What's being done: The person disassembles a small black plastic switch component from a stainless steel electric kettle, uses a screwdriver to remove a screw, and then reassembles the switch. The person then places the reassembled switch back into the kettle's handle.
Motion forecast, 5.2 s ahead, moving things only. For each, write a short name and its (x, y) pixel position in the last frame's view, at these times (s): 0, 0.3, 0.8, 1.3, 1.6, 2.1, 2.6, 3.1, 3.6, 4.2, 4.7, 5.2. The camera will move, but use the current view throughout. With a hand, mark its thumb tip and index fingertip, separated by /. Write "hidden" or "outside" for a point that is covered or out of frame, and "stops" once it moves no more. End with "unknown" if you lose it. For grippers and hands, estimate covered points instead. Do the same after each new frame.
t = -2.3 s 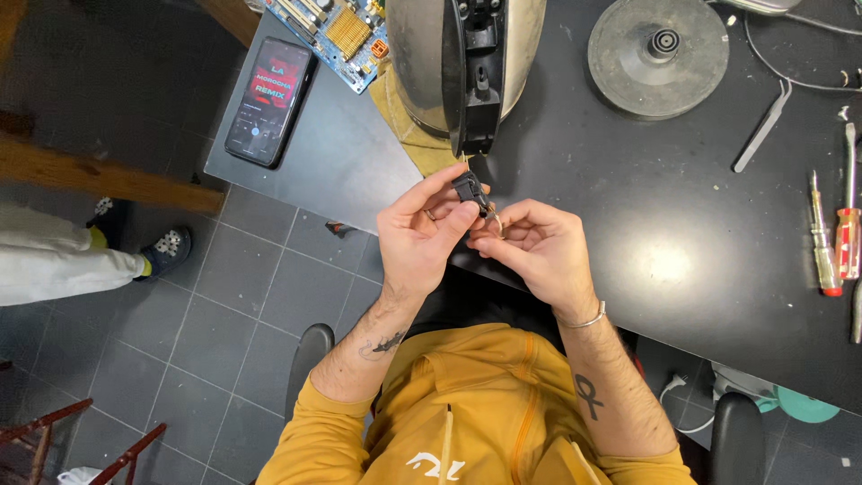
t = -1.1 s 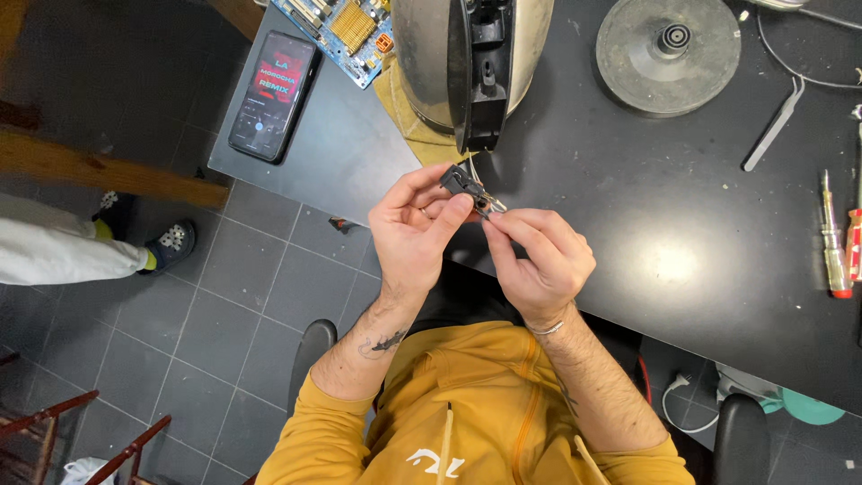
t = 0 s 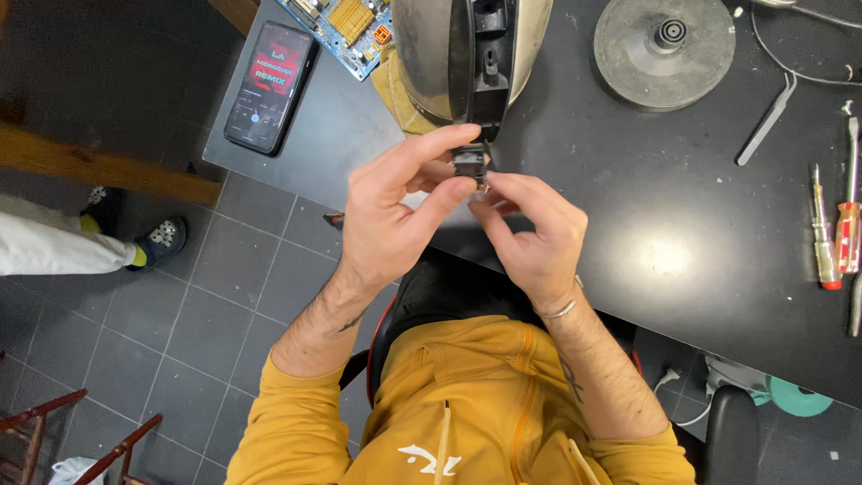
small black plastic switch: (470, 160) (474, 141) (487, 90) (492, 32) (493, 24) (500, 24) (506, 24) (507, 27) (511, 22) (504, 17) (505, 8) (492, 11)
left hand: (466, 177)/(461, 127) (473, 156)/(477, 107) (494, 137)/(476, 49) (483, 80)/outside (476, 78)/(492, 4) (486, 66)/(474, 30) (483, 65)/(470, 26) (481, 63)/(470, 39) (494, 71)/(480, 2) (489, 54)/outside (490, 58)/outside (486, 59)/outside
right hand: (478, 193)/(491, 175) (497, 175)/(495, 178) (506, 130)/(501, 129) (508, 99)/(505, 98) (509, 94)/(503, 93) (508, 97)/(510, 91) (511, 97)/(519, 88) (505, 105)/(515, 82) (506, 106)/(516, 84) (508, 104)/(515, 81) (504, 106)/(521, 69) (503, 104)/(512, 73)

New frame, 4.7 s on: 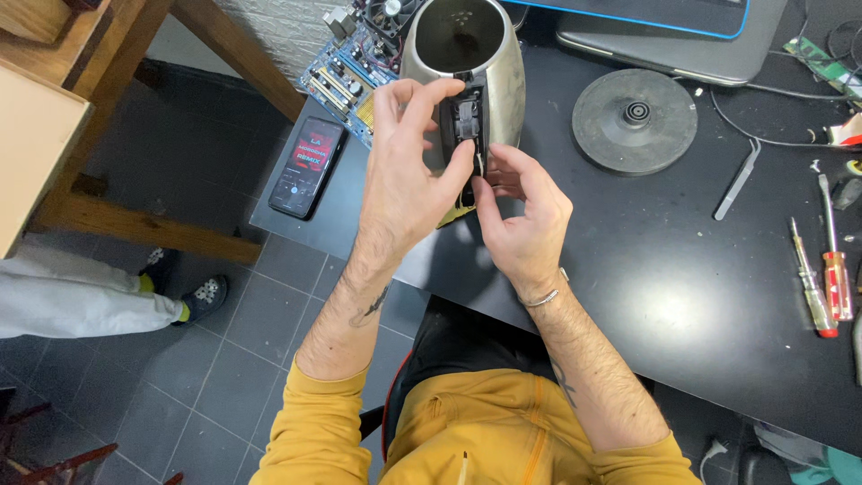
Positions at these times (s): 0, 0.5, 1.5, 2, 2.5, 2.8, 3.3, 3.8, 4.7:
left hand: (464, 147)/(457, 83) (464, 146)/(437, 97) (475, 147)/(478, 152) (464, 177)/(477, 164) (460, 176)/(466, 156) (365, 98)/(376, 99) (406, 87)/(367, 25) (417, 90)/(385, 15) (411, 87)/(385, 26)
right hand: (482, 179)/(491, 152) (481, 177)/(485, 156) (477, 179)/(481, 161) (472, 185)/(475, 170) (468, 184)/(474, 169) (468, 189)/(481, 164) (474, 179)/(480, 165) (472, 177)/(477, 162) (477, 176)/(492, 175)

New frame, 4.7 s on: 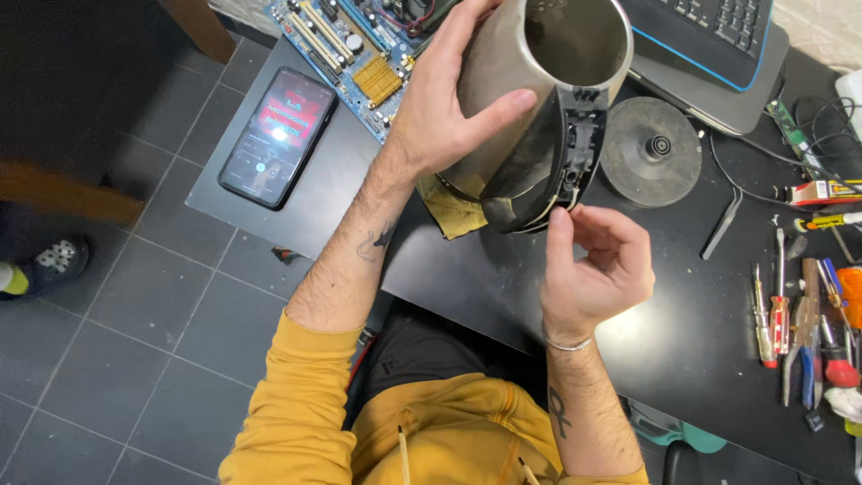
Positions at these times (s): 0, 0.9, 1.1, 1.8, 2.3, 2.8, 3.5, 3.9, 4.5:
stainless steel electric kettle: (528, 108) (529, 105) (532, 104) (540, 97) (719, 93) (781, 106) (765, 123) (752, 124) (768, 123)
small black plastic switch: (582, 143) (586, 141) (583, 142) (600, 137) outside outside outside outside outside
left hand: (531, 93)/outside (533, 80)/(550, 15) (516, 88)/(560, 5) (521, 88)/outside (815, 88)/outside outside (832, 146)/(853, 7) (817, 141)/(828, 10) (800, 146)/(814, 13)
right hand: (561, 208)/(588, 214) (524, 206)/(579, 180) (525, 204)/(578, 177) (547, 208)/(588, 186) (829, 193)/outside outside (861, 199)/outside (845, 200)/outside outside

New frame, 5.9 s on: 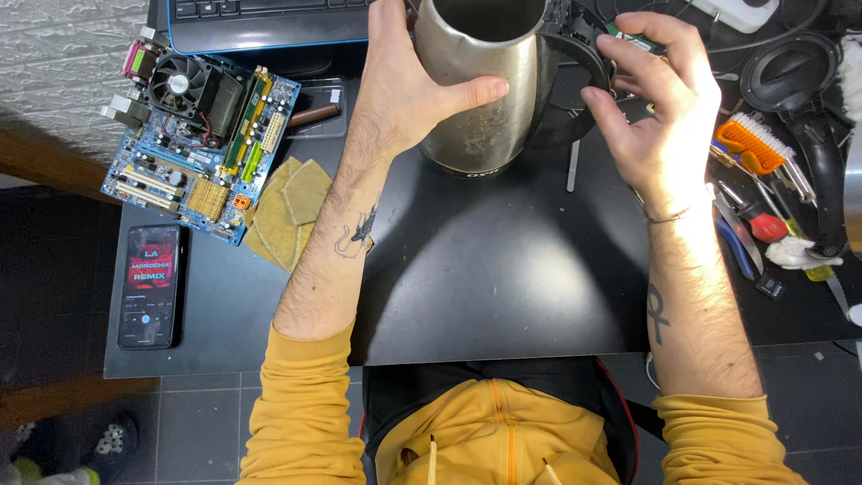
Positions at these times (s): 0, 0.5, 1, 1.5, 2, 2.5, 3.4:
stainless steel electric kettle: (481, 78) (479, 79) (480, 77) (479, 77) (479, 76) (480, 78) (374, 156)
small black plastic switch: (585, 24) (585, 24) (585, 24) (584, 24) (583, 23) (587, 29) (480, 120)
left hand: (503, 89)/outside (503, 91)/outside (503, 89)/outside (505, 91)/outside (503, 88)/outside (504, 88)/outside (368, 165)/(298, 85)
right hand: (590, 83)/(601, 41) (583, 94)/(621, 5) (581, 91)/(599, 36) (583, 91)/(605, 16) (585, 91)/(592, 28) (586, 93)/(646, 32) (473, 184)/(503, 142)

